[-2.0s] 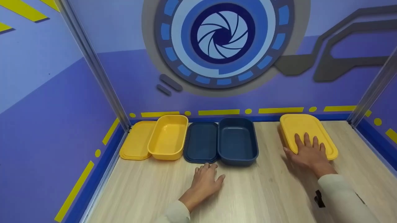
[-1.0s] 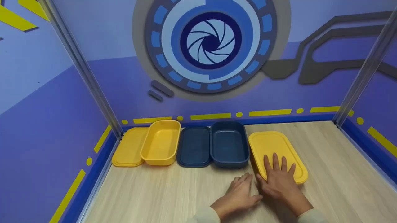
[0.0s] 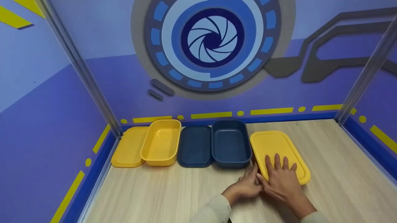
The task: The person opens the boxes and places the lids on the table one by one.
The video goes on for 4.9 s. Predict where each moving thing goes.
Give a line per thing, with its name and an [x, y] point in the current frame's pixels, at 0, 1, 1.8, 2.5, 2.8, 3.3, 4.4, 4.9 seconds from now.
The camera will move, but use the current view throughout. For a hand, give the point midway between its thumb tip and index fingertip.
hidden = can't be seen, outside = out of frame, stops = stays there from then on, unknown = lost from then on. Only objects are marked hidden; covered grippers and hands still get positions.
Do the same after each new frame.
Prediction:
right hand: [264, 166] [264, 169] [271, 176] stops

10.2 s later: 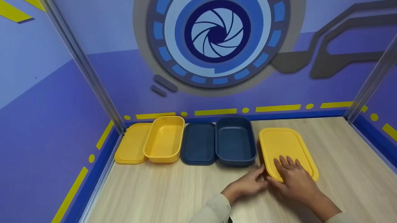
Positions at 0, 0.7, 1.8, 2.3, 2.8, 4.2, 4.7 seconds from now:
large yellow lid: [288, 154] [288, 153] [289, 154] [289, 153] [288, 153] [297, 128] [306, 138]
right hand: [272, 170] [273, 171] [273, 171] [272, 170] [272, 171] [305, 151] [316, 152]

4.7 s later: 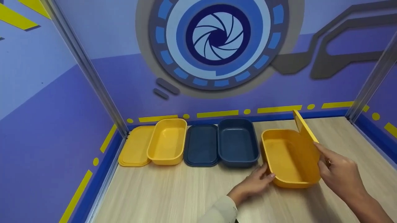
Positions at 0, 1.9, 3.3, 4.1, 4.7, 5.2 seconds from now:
large yellow lid: [308, 138] hidden [330, 162] [330, 160] [331, 159] [319, 143]

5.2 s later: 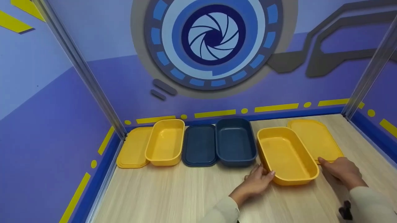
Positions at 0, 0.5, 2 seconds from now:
large yellow box: [287, 156] [287, 156] [276, 141]
left hand: [272, 170] [272, 169] [228, 191]

